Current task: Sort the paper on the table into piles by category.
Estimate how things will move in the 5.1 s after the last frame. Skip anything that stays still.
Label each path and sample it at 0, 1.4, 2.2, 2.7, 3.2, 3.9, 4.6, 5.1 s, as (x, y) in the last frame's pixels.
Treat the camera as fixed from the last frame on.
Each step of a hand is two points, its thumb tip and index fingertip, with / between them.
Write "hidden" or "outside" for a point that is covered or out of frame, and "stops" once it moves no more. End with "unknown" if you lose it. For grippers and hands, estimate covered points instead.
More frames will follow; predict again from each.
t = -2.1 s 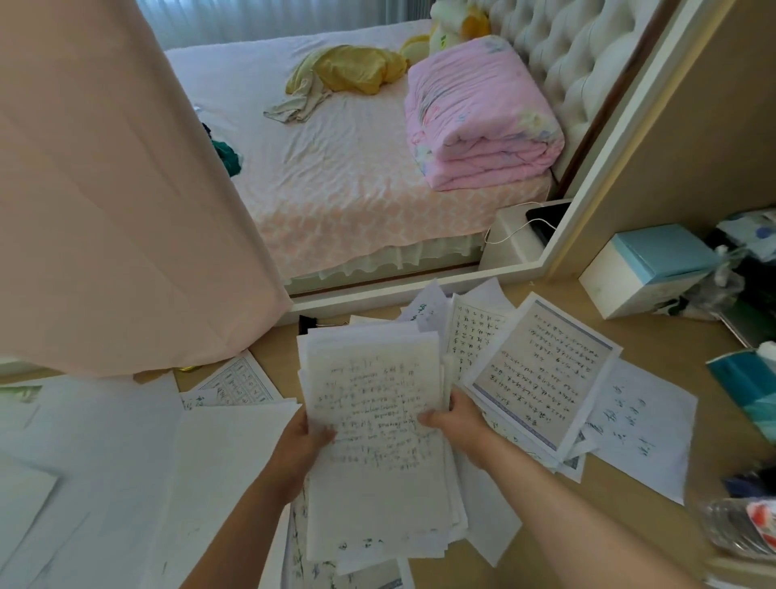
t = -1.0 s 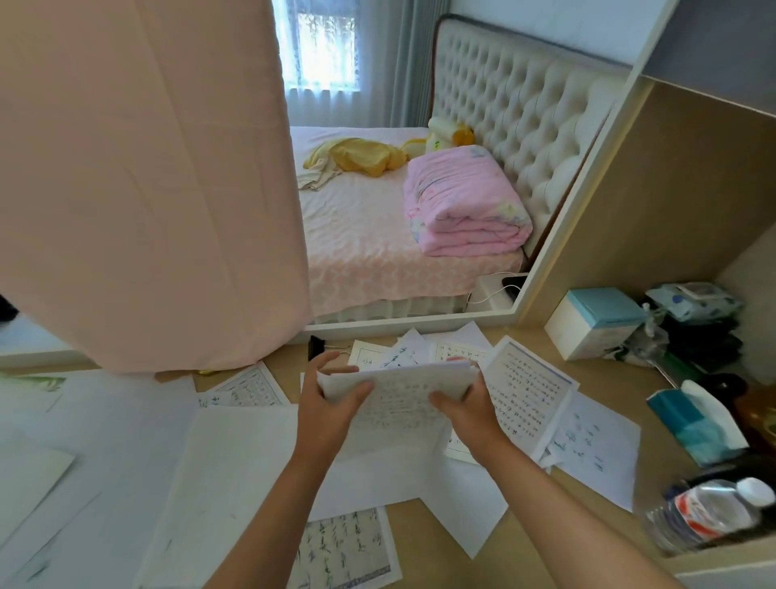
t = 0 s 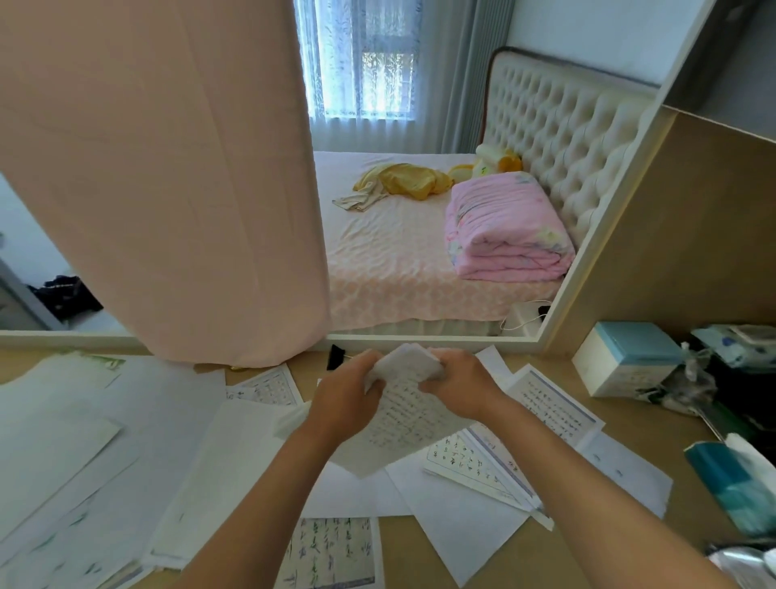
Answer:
stack of cream handwritten papers: (388, 415) (403, 450) (410, 439) (410, 415) (401, 423) (247, 478) (244, 487) (247, 442)
left hand: (384, 378)/(386, 373) (326, 412)/(324, 410) (401, 408)/(404, 394) (373, 423)/(378, 402) (369, 434)/(369, 422) (210, 458)/(201, 436) (209, 445)/(206, 417) (379, 423)/(384, 405)
right hand: (424, 382)/(425, 376) (460, 446)/(461, 425) (468, 435)/(502, 413) (456, 422)/(461, 397) (450, 440)/(453, 419) (274, 469)/(289, 456) (279, 465)/(297, 452) (455, 451)/(458, 439)

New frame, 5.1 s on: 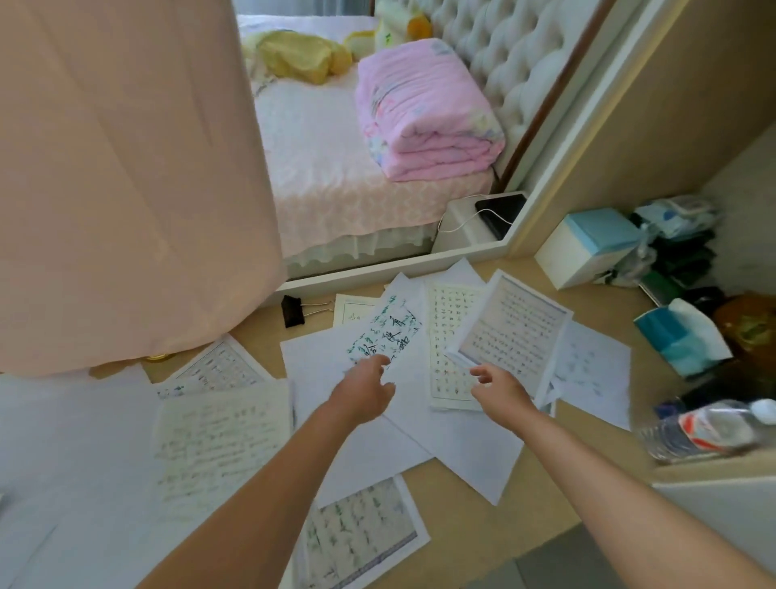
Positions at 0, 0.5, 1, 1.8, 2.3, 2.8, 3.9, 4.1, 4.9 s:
purple-bordered sheet with black handwriting: (512, 334) (509, 338) (489, 361) (481, 369) (434, 381) (433, 390) (505, 400) (509, 408) (476, 424)
cream grid calligraphy sheet: (451, 346) (458, 338) (447, 314) (476, 295) (436, 297) (436, 304) hidden hidden (438, 357)
white sheet with bold black and green calligraphy: (388, 334) (388, 334) (388, 334) (388, 334) (388, 334) (388, 334) (414, 336) (422, 348) (432, 339)
left hand: (391, 380)/(386, 356) (485, 345)/(459, 318) (487, 349)/(460, 336) (468, 343)/(433, 332) (418, 354)/(416, 348) (411, 363)/(411, 358) (448, 371)/(427, 340) (458, 393)/(426, 355) (431, 367)/(445, 379)
right hand: (476, 385)/(471, 369) (530, 362)/(528, 335) (550, 346)/(560, 327) (530, 352)/(537, 330) (520, 353)/(519, 336) (516, 345)/(538, 313) (567, 396)/(560, 391) (572, 420)/(565, 412) (525, 385)/(521, 381)

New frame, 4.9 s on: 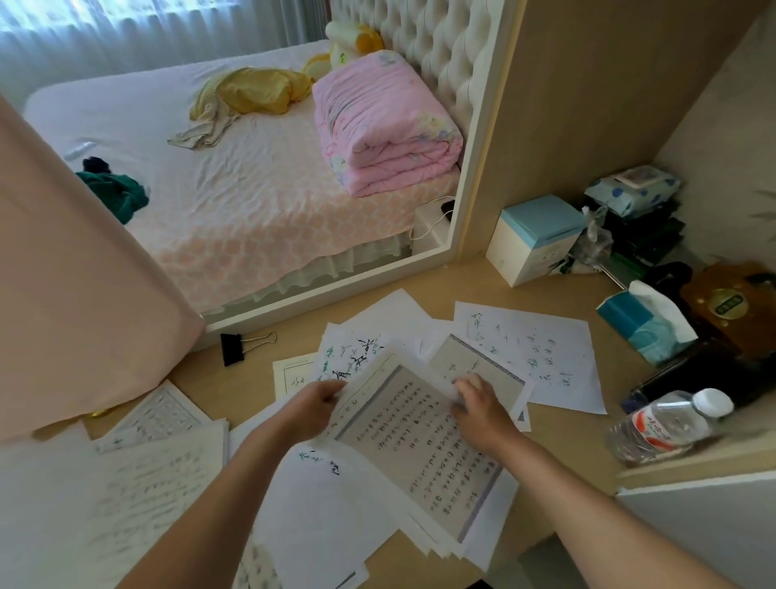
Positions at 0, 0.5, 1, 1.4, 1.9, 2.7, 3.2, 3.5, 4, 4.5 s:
purple-bordered sheet with black handwriting: (418, 447) (486, 409) (467, 408) (396, 391) (359, 408) (411, 388) (405, 396) (402, 393) (417, 388) hidden
cream grid calligraphy sheet: (364, 383) (496, 321) (507, 309) (433, 285) (364, 311) (358, 299) (354, 306) (355, 300) (379, 280) (397, 283)
white sheet with bold black and green calligraphy: (342, 367) (359, 379) (358, 392) (331, 363) hidden hidden hidden hidden hidden hidden
blank white sheet: (315, 504) (315, 504) (315, 504) (315, 504) (315, 504) (318, 481) (310, 470) (308, 440) (340, 371) (395, 427)
left hand: (344, 397)/(357, 409) (384, 395)/(374, 369) (433, 401)/(417, 394) (353, 411)/(345, 392) (325, 422)/(296, 401) (313, 452)/(270, 406) (277, 414)/(273, 417) (285, 379)/(288, 378) (291, 313)/(289, 319) (342, 363)/(329, 364)
right hand: (454, 402)/(452, 397) (534, 414)/(532, 408) (506, 414)/(503, 400) (440, 389)/(459, 367) (404, 392)/(419, 368) (437, 364)/(436, 357) (428, 367)/(428, 350) (426, 363)/(424, 352) (424, 363)/(410, 353) (392, 392)/(387, 384)

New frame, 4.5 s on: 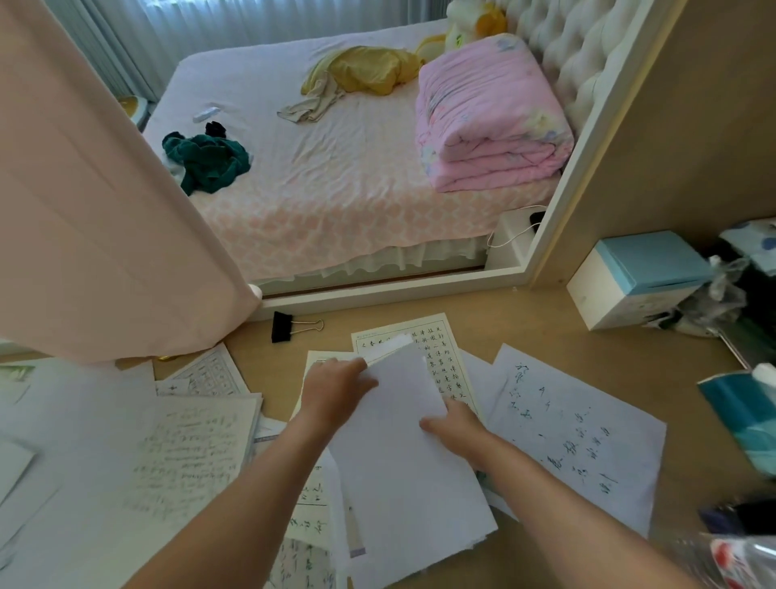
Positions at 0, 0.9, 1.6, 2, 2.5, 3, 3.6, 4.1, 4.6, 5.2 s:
blank white sheet: (406, 468) (432, 413) (383, 478) (321, 499) (280, 498) (217, 456) (221, 484) (275, 453) (218, 479) (215, 494)
cream ruled calligraphy sheet: (313, 468) (341, 435) (298, 438) hidden hidden hidden hidden hidden hidden hidden
left hand: (375, 375)/(362, 370) (318, 413)/(314, 412) (300, 437)/(314, 442) (283, 468)/(278, 438) (253, 456)/(252, 426) (233, 411)/(200, 369) (193, 380)/(195, 377) (267, 421)/(260, 391) (244, 398)/(251, 392) (173, 434)/(165, 419)
right hand: (420, 417)/(418, 407) (468, 384)/(473, 370) (419, 434)/(425, 427) (389, 448)/(402, 422) (337, 451)/(338, 424) (318, 419)/(357, 366) (347, 422)/(362, 393) (365, 424)/(357, 390) (334, 386)/(333, 325) (367, 448)/(365, 430)

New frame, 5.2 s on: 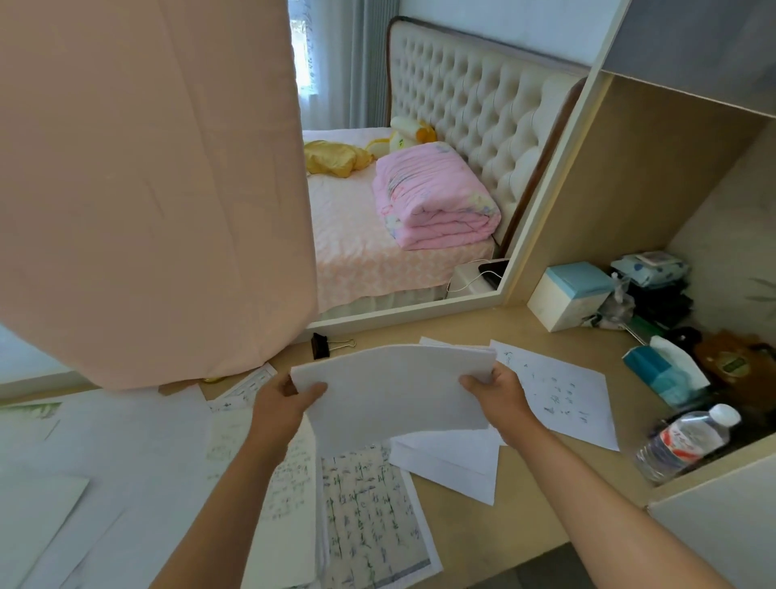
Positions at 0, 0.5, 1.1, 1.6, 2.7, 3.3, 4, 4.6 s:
blank white sheet: (398, 395) (413, 418) (422, 411) (348, 430) (245, 492) (251, 465) stops
white sheet with sparse green characters: (560, 392) (560, 392) (560, 392) (560, 392) (560, 392) (560, 392) (534, 406) (512, 405)
blank white sheet: (455, 443) (455, 443) (455, 443) (455, 443) (455, 443) (455, 443) (462, 405) (439, 419)
left hand: (325, 385)/(317, 375) (346, 396)/(343, 398) (403, 383)/(406, 383) (305, 413)/(300, 401) (227, 450)/(205, 422) (417, 396)/(393, 383) (442, 405)/(414, 398) (412, 415)/(397, 407)
right hand: (464, 380)/(462, 366) (471, 418)/(474, 404) (455, 378)/(456, 373) (387, 416)/(382, 402) (314, 457)/(328, 434) (524, 399)/(517, 384) (513, 395)/(528, 357) (513, 385)/(517, 386)

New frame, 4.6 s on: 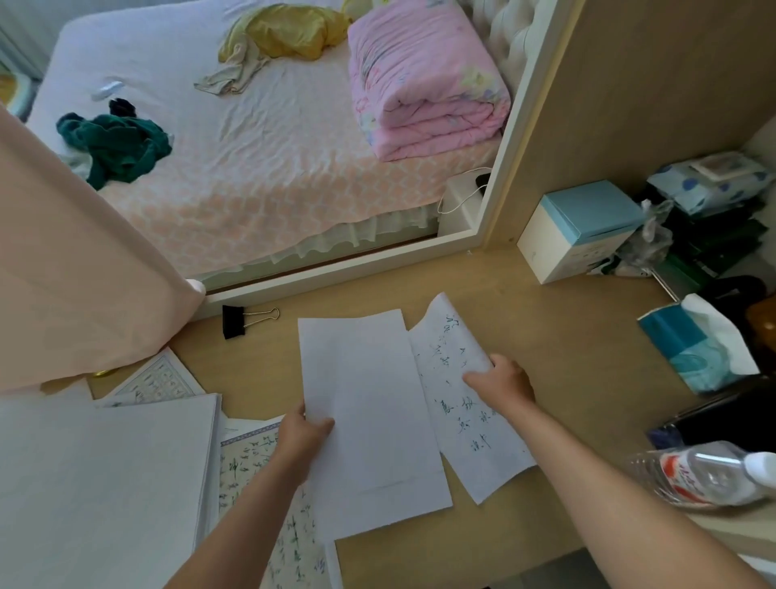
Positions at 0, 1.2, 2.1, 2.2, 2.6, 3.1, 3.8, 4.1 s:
white sheet with sparse green characters: (470, 395) (447, 449) (485, 475) (485, 470) (468, 505) (461, 485) hidden hidden
blank white sheet: (370, 419) (377, 428) (393, 415) (394, 411) (379, 437) (392, 404) (355, 346) (355, 346)
green-panel calligraphy sheet: hidden (372, 420) (410, 492) (421, 490) (383, 523) (354, 506) (312, 483) hidden
purple-bordered sheet with green-marked calligraphy: (273, 510) (273, 510) (273, 510) (273, 510) (270, 521) (324, 479) (377, 449) (379, 446)
left hand: (330, 421)/(318, 404) (324, 429)/(317, 418) (280, 398)/(284, 374) (277, 462)/(266, 402) (271, 483)/(260, 425) (289, 412)/(293, 405) (264, 449)/(258, 413) (230, 502)/(201, 449)
right hand: (468, 376)/(477, 374) (401, 415)/(417, 404) (422, 384)/(417, 336) (422, 378)/(423, 346) (410, 410)/(423, 373) (414, 400)/(414, 385) (400, 416)/(388, 359) (267, 471)/(264, 432)

